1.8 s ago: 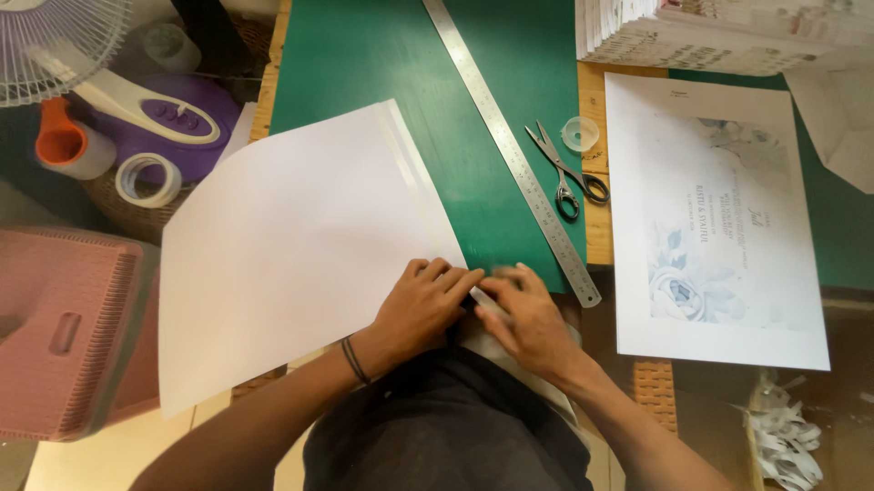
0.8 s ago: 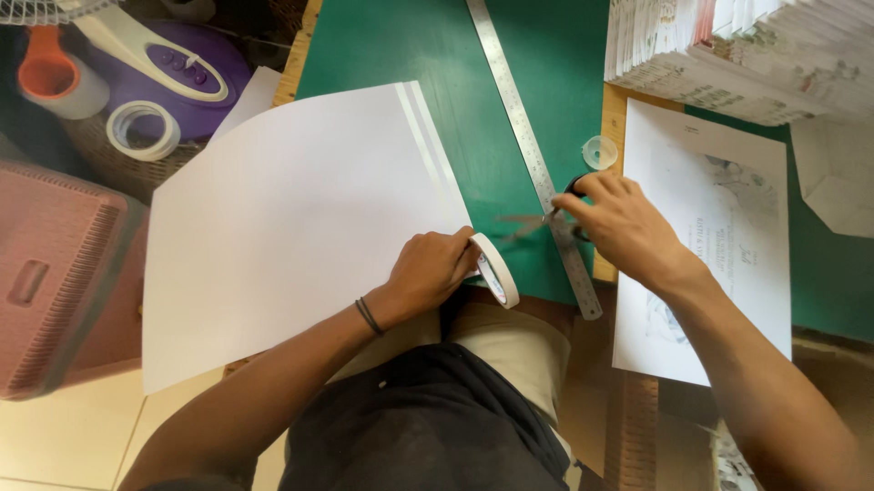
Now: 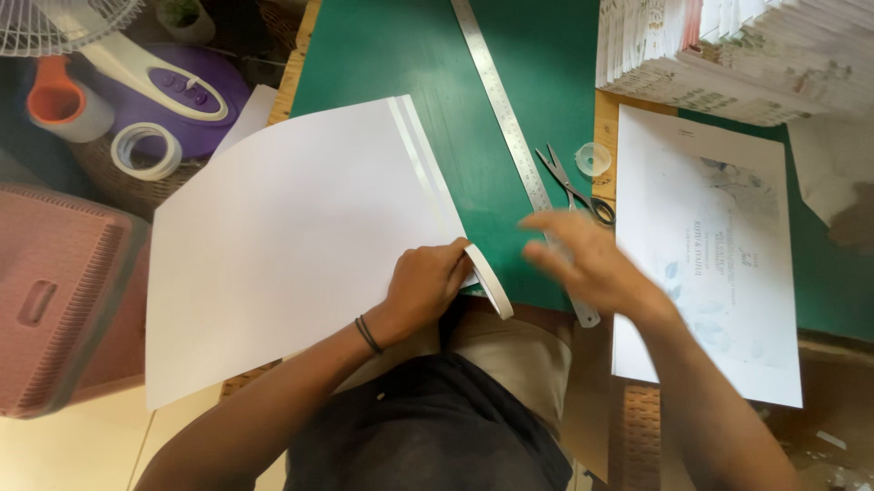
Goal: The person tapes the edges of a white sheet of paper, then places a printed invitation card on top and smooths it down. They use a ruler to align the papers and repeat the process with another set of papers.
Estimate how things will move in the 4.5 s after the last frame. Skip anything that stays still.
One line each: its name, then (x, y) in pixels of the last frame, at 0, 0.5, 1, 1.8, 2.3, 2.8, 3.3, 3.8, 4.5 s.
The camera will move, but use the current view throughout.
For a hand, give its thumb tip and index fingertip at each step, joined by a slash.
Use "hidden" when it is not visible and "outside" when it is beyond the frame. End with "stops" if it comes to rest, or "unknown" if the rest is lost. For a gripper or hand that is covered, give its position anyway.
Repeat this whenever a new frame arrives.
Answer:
printed invitation sheets: (303, 243) (314, 240) (333, 230) (362, 203) (363, 214) (434, 228) (485, 223) (530, 243) (534, 292)
white tape roll: (489, 281) (583, 141) (577, 113) stops
left hand: (472, 258)/(474, 246) (482, 267)/(472, 233) (448, 305)/(440, 237) (283, 182)/(303, 176) (203, 261)/(220, 264) (136, 363)/(194, 346) (311, 128)/(315, 98) (283, 96)/(302, 76) (186, 131)/(251, 105)
right hand: (531, 252)/(524, 231) (574, 166)/(575, 156) (474, 240)/(475, 217) (529, 215)/(530, 189) (435, 359)/(421, 375) (533, 209)/(523, 200) (610, 248)/(595, 230) (861, 184)/(790, 162) outside/(827, 220)

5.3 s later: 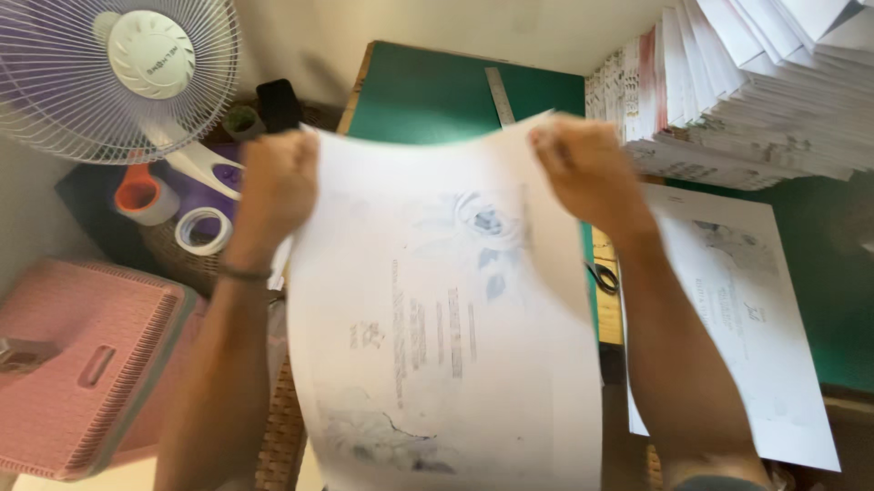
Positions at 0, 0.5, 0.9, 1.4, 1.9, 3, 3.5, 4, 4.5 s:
printed invitation sheets: (444, 314) (437, 323) (444, 325) (445, 329) (440, 331) (440, 317) (440, 321) (438, 315) (431, 325)
left hand: (314, 131)/(304, 168) (349, 182)/(348, 201) (381, 198)/(368, 170) (390, 211)/(392, 184) (380, 243)/(349, 205) (394, 240)/(368, 210) (394, 237)/(368, 205) (394, 242)/(370, 213) (389, 243)/(369, 209)
right hand: (537, 129)/(550, 157) (458, 179)/(457, 162) (411, 198)/(398, 189) (403, 209)/(407, 205) (493, 205)/(499, 205) (357, 189)/(361, 176) (353, 190)/(358, 191) (573, 211)/(575, 208) (852, 392)/(873, 387)

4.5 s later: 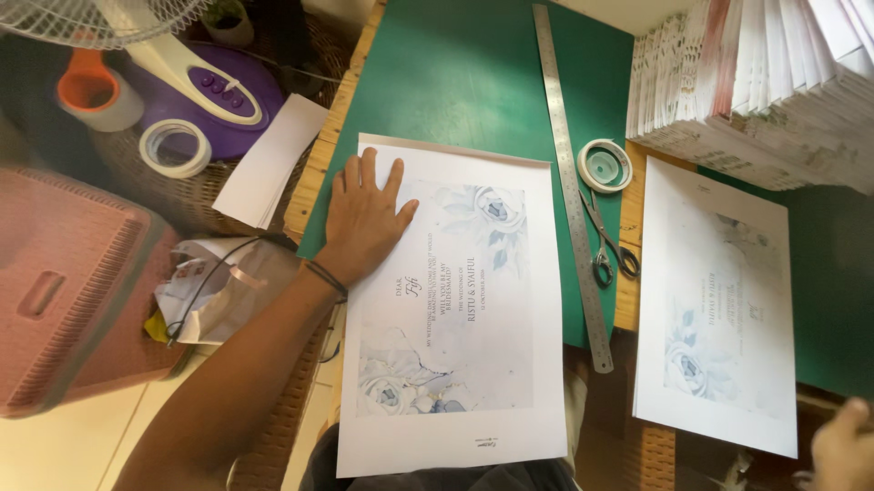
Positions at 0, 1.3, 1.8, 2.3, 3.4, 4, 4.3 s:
printed invitation sheets: (453, 300) (446, 304) (453, 300) (498, 69) (461, 278) stops
left hand: (416, 202)/(396, 158) (440, 191)/(423, 144) (400, 182)/(350, 134) (330, 151)/(387, 159) (387, 156)/(366, 115) (424, 165)/(421, 133) (380, 177)/(360, 135)
right hand: (856, 408)/(873, 405) (472, 182)/(489, 157) (442, 221)/(463, 175) (506, 137)/(488, 104) (453, 135)/(447, 134) (449, 160)/(452, 150) (510, 160)/(515, 160)

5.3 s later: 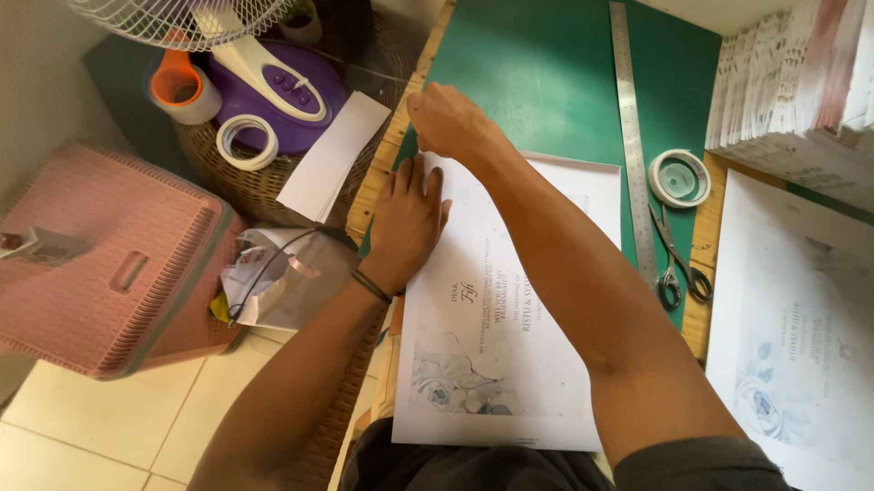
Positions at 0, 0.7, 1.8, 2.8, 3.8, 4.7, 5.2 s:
printed invitation sheets: (498, 297) (501, 299) (504, 304) (506, 297) (508, 304) (515, 218) (486, 233)
steel ruler: (632, 147) (632, 147) (632, 147) (632, 147) (632, 147) (573, 194) (517, 203)
left hand: (448, 205)/(435, 170) (448, 204)/(435, 169) (455, 199)/(433, 165) (466, 204)/(442, 160) (454, 199)/(431, 142) (490, 369)/(523, 263) (518, 138)/(496, 84)
right hand: (430, 135)/(435, 125) (427, 137)/(433, 138) outside (504, 160)/(493, 133) (579, 196)/(600, 193) (600, 380)/(597, 321) (530, 358)/(545, 323)

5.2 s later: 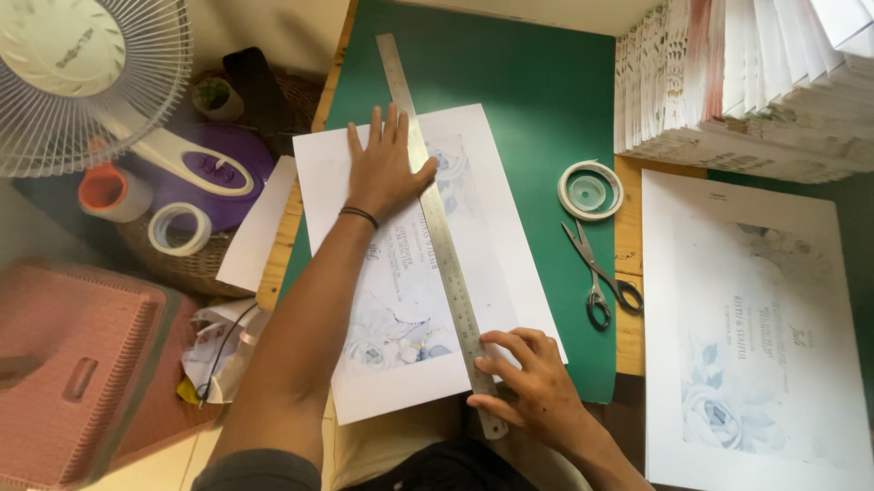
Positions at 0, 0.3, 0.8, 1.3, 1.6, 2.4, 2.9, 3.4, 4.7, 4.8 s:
printed invitation sheets: (423, 266) (425, 256) (422, 251) (420, 246) (425, 246) (429, 266) (415, 265) (434, 248) (395, 233) (401, 230)
steel ruler: (440, 235) (439, 208) (455, 236) (470, 242) (471, 235) (433, 233) (441, 243) (444, 235) stops
small clear plastic lid: (587, 191) (587, 191) (587, 191) (587, 191) (587, 191) (587, 191) (587, 191) (587, 191) (587, 191) (601, 177)
left hand: (433, 163)/(400, 112) (435, 155)/(408, 113) (437, 160)/(410, 115) (438, 158)/(412, 114) (458, 242)/(430, 154) (450, 268)/(427, 159) (451, 265)/(430, 156) (444, 220)/(400, 159) (464, 260)/(447, 172) (464, 265)/(448, 176)
right hand: (471, 402)/(481, 363) (474, 392)/(480, 342) (468, 397)/(489, 332) (471, 397)/(488, 337) (478, 381)/(490, 333) (573, 235)/(500, 244) (533, 222)/(479, 203) (498, 460)/(510, 397) (564, 229)/(573, 201) (585, 190)/(591, 174)

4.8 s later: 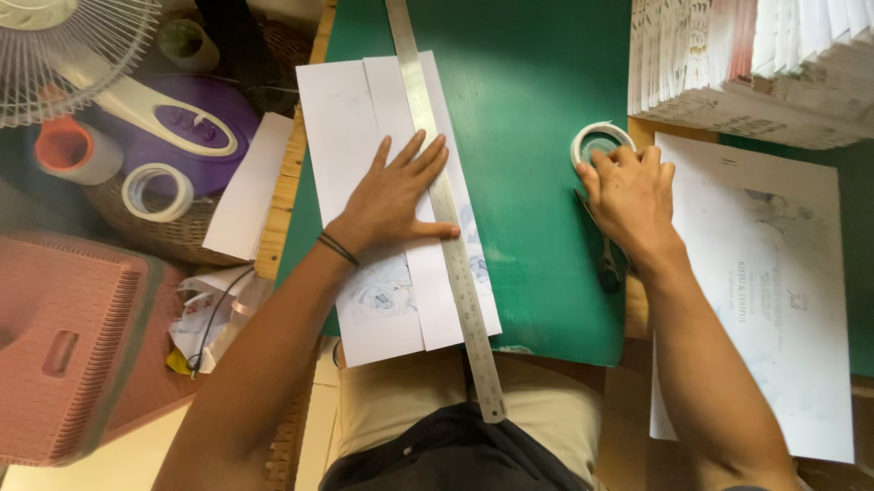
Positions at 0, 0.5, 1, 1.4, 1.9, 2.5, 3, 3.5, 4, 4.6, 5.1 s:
printed invitation sheets: (396, 205) (390, 209) (392, 204) (390, 211) (380, 192) (549, 281) (393, 248) (404, 219) (402, 221) (403, 219) (394, 217)
steel ruler: (445, 207) (441, 214) (439, 212) (449, 217) (511, 184) (441, 25) (514, 180) (457, 187) (451, 201) (450, 198) (457, 219)
small clear plastic lid: (599, 150) (570, 232) (539, 317) (513, 388) (574, 256) stops
left hand: (462, 240)/(444, 148) (462, 255)/(435, 159) (456, 258)/(417, 138) (460, 262)/(439, 151) (468, 323)/(486, 256) (546, 121)/(532, 61) (391, 150)/(354, 87) (417, 115)/(408, 70) (416, 118)/(398, 78) (413, 115)/(402, 72) (421, 117)/(400, 75)
right hand: (584, 163)/(589, 146) (465, 162)/(446, 150) (434, 103)/(440, 108) (517, 395)/(515, 380) (524, 360)/(523, 346) (644, 334)/(570, 292) (579, 369)/(577, 304) (481, 395)/(487, 326) (485, 367)/(498, 333) (488, 363)/(491, 318) (480, 356)/(500, 298)

